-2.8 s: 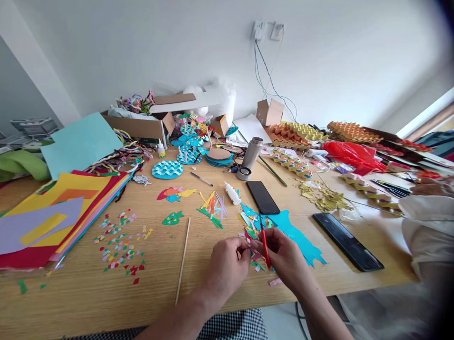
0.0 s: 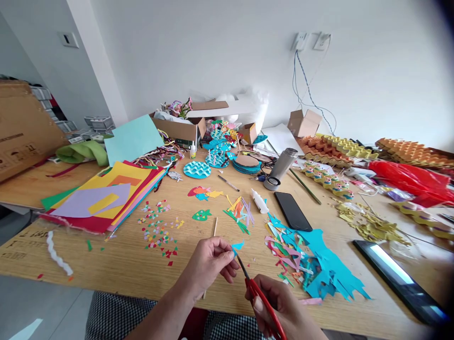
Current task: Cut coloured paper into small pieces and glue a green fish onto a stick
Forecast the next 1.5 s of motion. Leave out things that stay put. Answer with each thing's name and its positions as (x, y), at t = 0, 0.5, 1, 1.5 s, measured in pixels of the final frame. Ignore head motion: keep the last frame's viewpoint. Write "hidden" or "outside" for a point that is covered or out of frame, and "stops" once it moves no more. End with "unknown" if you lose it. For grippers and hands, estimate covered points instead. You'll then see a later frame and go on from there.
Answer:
small blue paper scrap: (237, 247) (242, 253) stops

